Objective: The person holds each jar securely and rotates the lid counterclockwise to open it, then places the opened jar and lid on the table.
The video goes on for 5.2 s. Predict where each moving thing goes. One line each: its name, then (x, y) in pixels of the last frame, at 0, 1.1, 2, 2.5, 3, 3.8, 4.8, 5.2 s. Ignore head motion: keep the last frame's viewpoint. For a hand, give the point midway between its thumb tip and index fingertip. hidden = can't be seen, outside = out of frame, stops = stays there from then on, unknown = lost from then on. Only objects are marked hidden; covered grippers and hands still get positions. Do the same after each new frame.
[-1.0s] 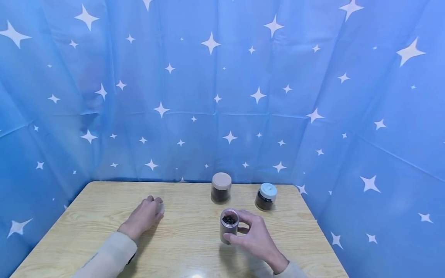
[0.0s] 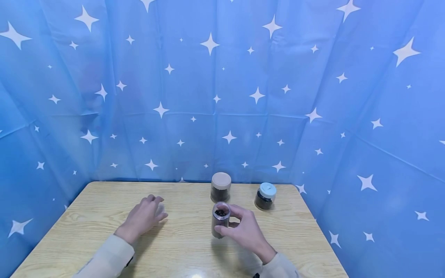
small clear jar with dark contents: (220, 220) (200, 204) (180, 203) stops
left hand: (170, 208) (181, 212) (186, 218) (189, 217) (196, 219) (213, 222) (224, 218) (228, 216)
right hand: (221, 218) (201, 199) (181, 202) (185, 203) (202, 196) (231, 185) (226, 185) (226, 187)

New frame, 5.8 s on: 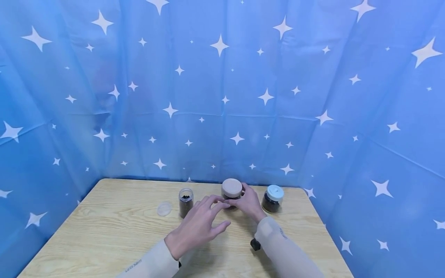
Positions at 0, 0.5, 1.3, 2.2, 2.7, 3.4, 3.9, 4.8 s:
wide jar with pink lid: (232, 197) (233, 203) (231, 221) (229, 228) stops
pink screw lid: (232, 187) (235, 191) (232, 209) (229, 218) (229, 218) (227, 217) stops
left hand: (235, 215) (232, 210) (241, 213) (243, 223) (244, 224) (243, 223) (243, 222) (244, 220)
right hand: (236, 192) (238, 196) (235, 215) (232, 224) (230, 223) stops

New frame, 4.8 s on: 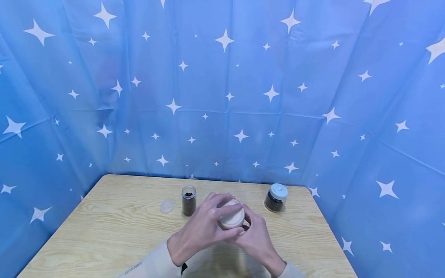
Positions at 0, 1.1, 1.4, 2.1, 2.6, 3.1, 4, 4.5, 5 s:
wide jar with pink lid: (232, 224) (228, 238) (229, 237) (232, 228) (234, 229) (232, 232) (231, 236) (231, 231) (232, 230)
pink screw lid: (232, 214) (228, 228) (229, 227) (232, 217) (234, 218) (232, 221) (230, 225) (231, 220) (231, 218)
left hand: (248, 219) (246, 239) (247, 234) (250, 223) (253, 224) (248, 228) (246, 232) (247, 226) (248, 222)
right hand: (232, 219) (227, 234) (228, 231) (230, 224) (234, 224) (234, 227) (231, 231) (231, 225) (232, 223)

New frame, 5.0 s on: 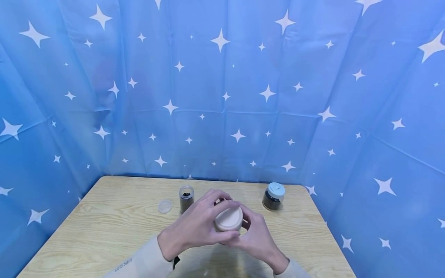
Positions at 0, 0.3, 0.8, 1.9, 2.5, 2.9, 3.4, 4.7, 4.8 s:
left hand: (244, 221) (246, 221) (245, 222) (240, 234) (242, 228) (243, 224) stops
right hand: (229, 222) (229, 222) (230, 223) (231, 232) (230, 229) (230, 227) (231, 226) (233, 219) (233, 217)

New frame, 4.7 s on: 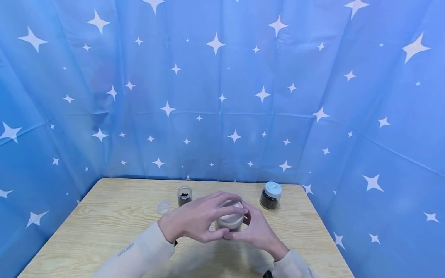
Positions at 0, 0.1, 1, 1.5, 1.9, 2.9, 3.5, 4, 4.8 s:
pink screw lid: (230, 214) (230, 213) (227, 206) stops
left hand: (243, 222) (242, 220) (241, 208) (241, 206) (242, 208) (240, 215) (241, 213) (241, 211) (243, 209)

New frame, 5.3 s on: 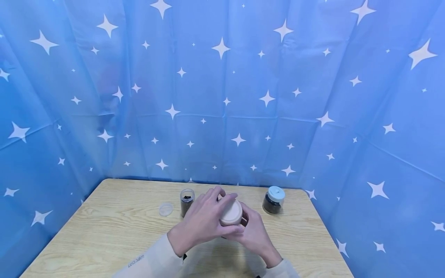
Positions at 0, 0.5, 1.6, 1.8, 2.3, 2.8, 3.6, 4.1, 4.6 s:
left hand: (245, 213) (247, 222) (245, 223) (245, 223) (248, 218) (249, 216) (249, 218) (249, 226) (245, 226)

